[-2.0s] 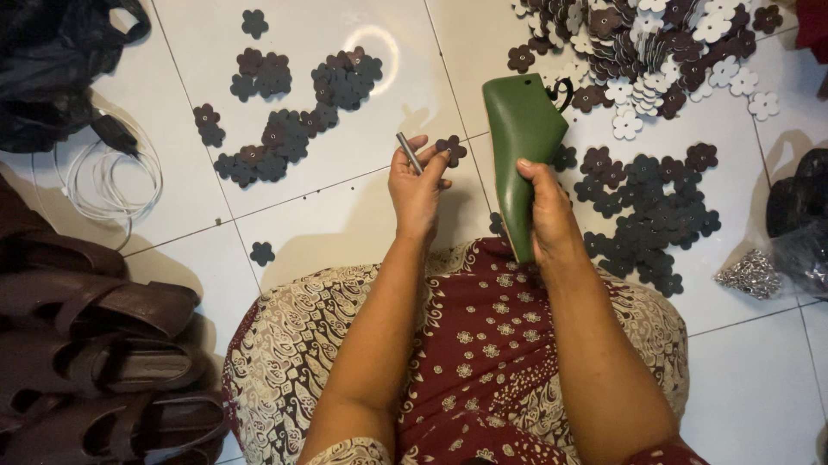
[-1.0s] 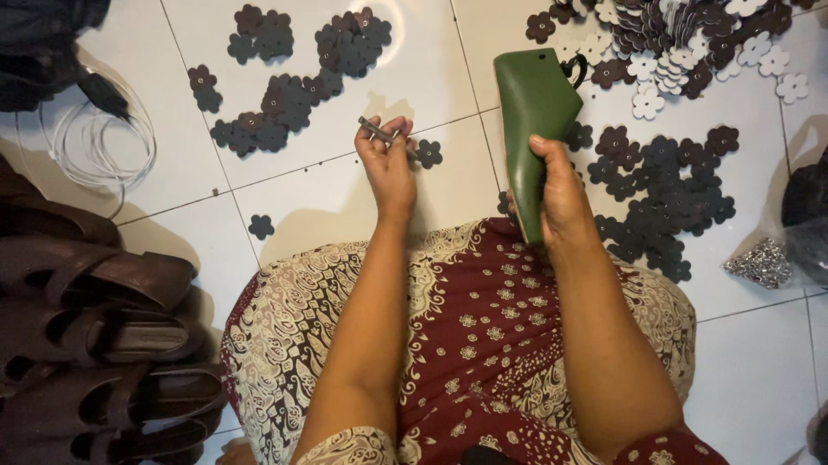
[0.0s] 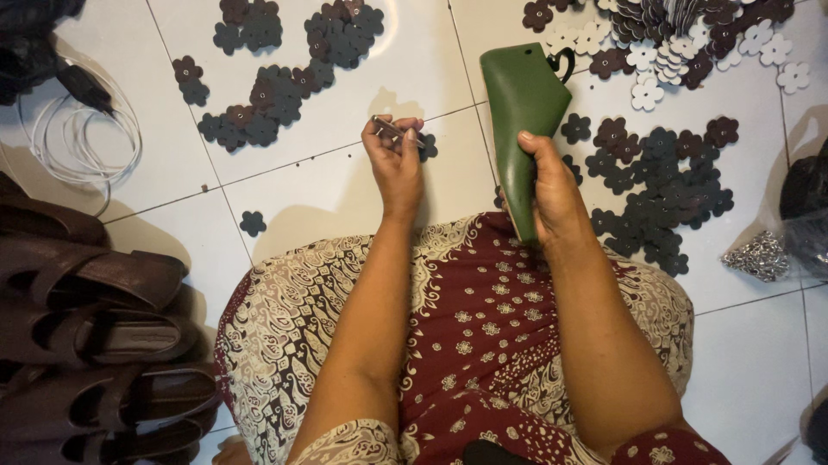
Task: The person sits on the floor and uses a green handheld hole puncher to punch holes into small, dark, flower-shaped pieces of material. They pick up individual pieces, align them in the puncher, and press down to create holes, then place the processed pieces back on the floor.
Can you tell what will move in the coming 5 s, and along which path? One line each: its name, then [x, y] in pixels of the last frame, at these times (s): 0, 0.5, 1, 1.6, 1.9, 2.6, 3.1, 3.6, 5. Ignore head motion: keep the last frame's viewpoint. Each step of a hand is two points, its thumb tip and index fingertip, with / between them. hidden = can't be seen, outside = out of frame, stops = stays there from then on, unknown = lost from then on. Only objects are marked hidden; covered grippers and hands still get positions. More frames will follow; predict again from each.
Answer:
green plastic shoe last: [523, 119] [498, 114] [506, 122] [527, 110] [544, 101] [531, 108] [521, 113] [527, 113] [550, 118]
metal punch rod: [393, 130] [423, 135] [408, 127] [427, 134] [476, 135] [270, 107] [397, 124] [385, 124] [428, 141]
dark flower-shaped piece: [427, 146] [427, 146] [427, 146] [432, 148] [484, 150] hidden hidden hidden hidden
dark flower-shaped piece: hidden hidden hidden hidden hidden [280, 112] [429, 142] [427, 141] [444, 144]
left hand: [411, 134]/[390, 117] [432, 141]/[428, 124] [423, 132]/[415, 116] [437, 144]/[423, 136] [487, 145]/[479, 145] [299, 104]/[281, 103] [420, 131]/[408, 131] [406, 128]/[386, 106] [442, 154]/[426, 136]
right hand: [527, 138]/[509, 155] [491, 175]/[524, 121] [503, 168]/[520, 134] [535, 137]/[529, 137] [552, 129]/[545, 130] [541, 134]/[536, 136] [529, 137]/[523, 136] [535, 136]/[525, 137] [487, 79]/[494, 76]

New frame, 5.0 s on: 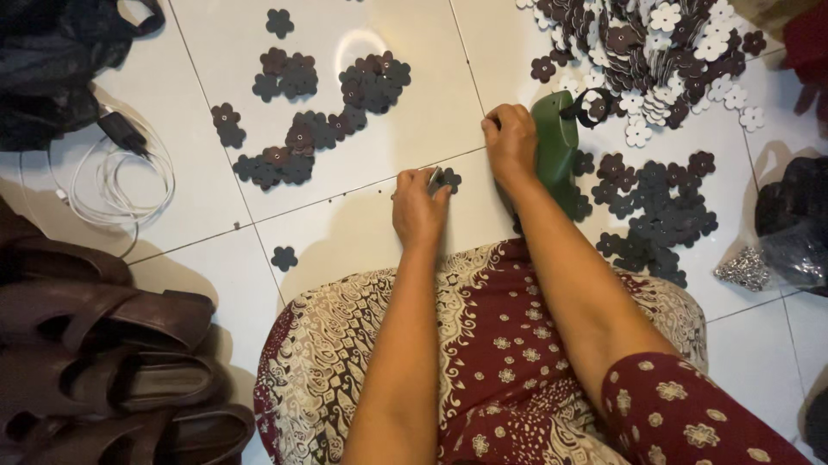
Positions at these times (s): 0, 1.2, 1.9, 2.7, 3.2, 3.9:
metal punch rod: [435, 178] [451, 161] [434, 233] [452, 231] [459, 234] [450, 223]
dark flower-shaped piece: [449, 181] hidden [474, 234] [479, 231] [481, 231] [475, 229]
left hand: [448, 190]/[432, 174] [450, 164]/[447, 163] [454, 236]/[457, 238] [476, 236]/[474, 229] [479, 241]/[475, 232] [471, 231]/[467, 224]
right hand: [485, 123]/[491, 121] [480, 253]/[477, 247] [493, 251]/[489, 243] [498, 237]/[494, 231] [492, 234]/[498, 219] [491, 235]/[493, 213]

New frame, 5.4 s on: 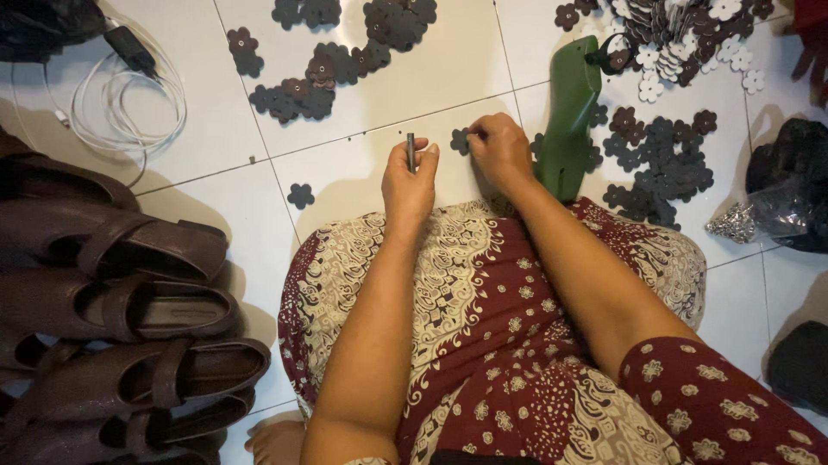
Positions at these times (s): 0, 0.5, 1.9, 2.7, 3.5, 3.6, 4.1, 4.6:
green plastic shoe last: [568, 119] [568, 119] [569, 105] [569, 108] [568, 107] [568, 104] [571, 104] [545, 117]
metal punch rod: [411, 151] [406, 153] [412, 134] [412, 135] [432, 139] [435, 138] [452, 136] [454, 131]
left hand: [434, 149]/[424, 146] [428, 153]/[416, 142] [421, 133]/[401, 117] [422, 135]/[402, 120] [449, 137]/[440, 124] [451, 138]/[445, 127] [459, 135]/[455, 123] [462, 136]/[457, 125]
right hand: [471, 136]/[475, 131] [460, 142]/[464, 139] [510, 160]/[584, 111] [509, 165]/[582, 113] [509, 165]/[582, 118] [514, 164]/[582, 116] [515, 184]/[580, 128] [507, 191]/[559, 129]

